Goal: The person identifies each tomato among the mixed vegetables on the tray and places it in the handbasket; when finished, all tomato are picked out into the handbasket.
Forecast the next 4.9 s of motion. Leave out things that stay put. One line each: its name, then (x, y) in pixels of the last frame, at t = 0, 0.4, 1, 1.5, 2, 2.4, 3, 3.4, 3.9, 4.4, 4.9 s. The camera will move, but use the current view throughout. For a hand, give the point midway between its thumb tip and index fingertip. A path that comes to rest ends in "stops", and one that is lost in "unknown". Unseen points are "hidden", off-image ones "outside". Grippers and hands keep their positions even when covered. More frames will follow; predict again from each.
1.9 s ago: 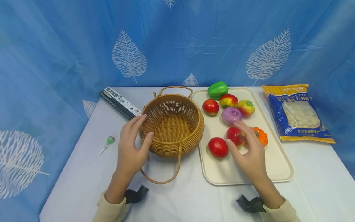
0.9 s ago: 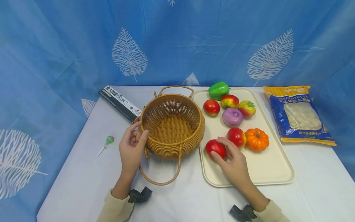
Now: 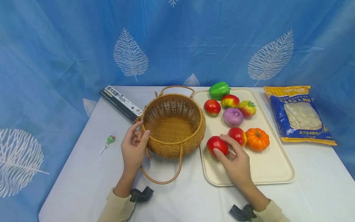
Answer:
red and yellow tomato: (217, 146) (223, 137) (211, 122) (200, 114) (194, 113) (191, 117) (188, 130) stops
right hand: (219, 144) (226, 135) (213, 119) (201, 112) (194, 112) (189, 116) (203, 123) (222, 129) (241, 131) (238, 134) (230, 137)

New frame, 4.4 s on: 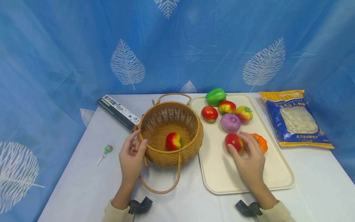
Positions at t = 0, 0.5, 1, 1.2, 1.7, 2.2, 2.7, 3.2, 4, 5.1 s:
red and yellow tomato: (234, 143) (229, 142) (228, 142) (228, 142) (228, 141) (228, 137) (222, 129) (212, 122) (194, 120) (181, 125)
right hand: (236, 140) (228, 144) (228, 143) (228, 144) (229, 143) (230, 139) (226, 131) (217, 124) (198, 121) (192, 125)

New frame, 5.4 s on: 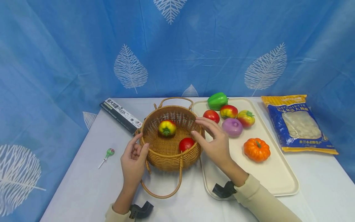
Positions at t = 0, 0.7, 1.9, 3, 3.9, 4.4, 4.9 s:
red and yellow tomato: (246, 118) (246, 118) (246, 118) (247, 118) (251, 108) (239, 108) (227, 106)
right hand: (196, 128) (224, 109) (262, 117) (250, 116) (257, 104) (244, 104) (232, 104)

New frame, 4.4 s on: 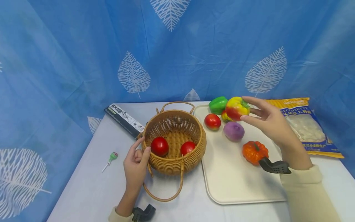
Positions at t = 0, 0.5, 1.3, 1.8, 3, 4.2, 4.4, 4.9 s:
red and yellow tomato: (237, 109) (224, 107) (200, 109) (191, 117) (170, 132) stops
right hand: (244, 107) (231, 106) (205, 108) (195, 116) (195, 119) (210, 112) (210, 113) (213, 115)

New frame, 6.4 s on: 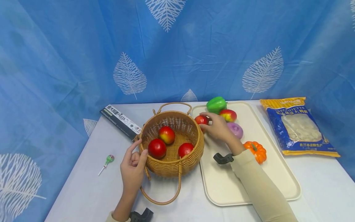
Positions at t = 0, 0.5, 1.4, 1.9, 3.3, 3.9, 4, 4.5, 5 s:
red and yellow tomato: (202, 122) (206, 116) (200, 107) (189, 114) (185, 135) stops
right hand: (202, 119) (206, 112) (204, 104) (192, 112) (199, 108) (232, 99) (232, 101) (229, 109) (227, 113)

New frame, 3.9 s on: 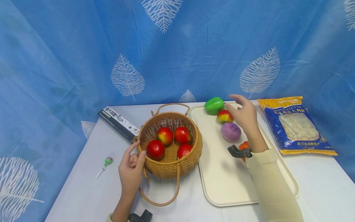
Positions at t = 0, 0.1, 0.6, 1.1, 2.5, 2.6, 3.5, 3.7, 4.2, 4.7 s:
red and yellow tomato: (225, 117) (225, 117) (226, 117) (226, 116) (220, 107) (219, 107) (202, 108) (195, 112) (182, 122) (170, 137)
right hand: (229, 100) (229, 101) (227, 110) (225, 114) (223, 104) (222, 103) (207, 105) (201, 109) (188, 120) (174, 134)

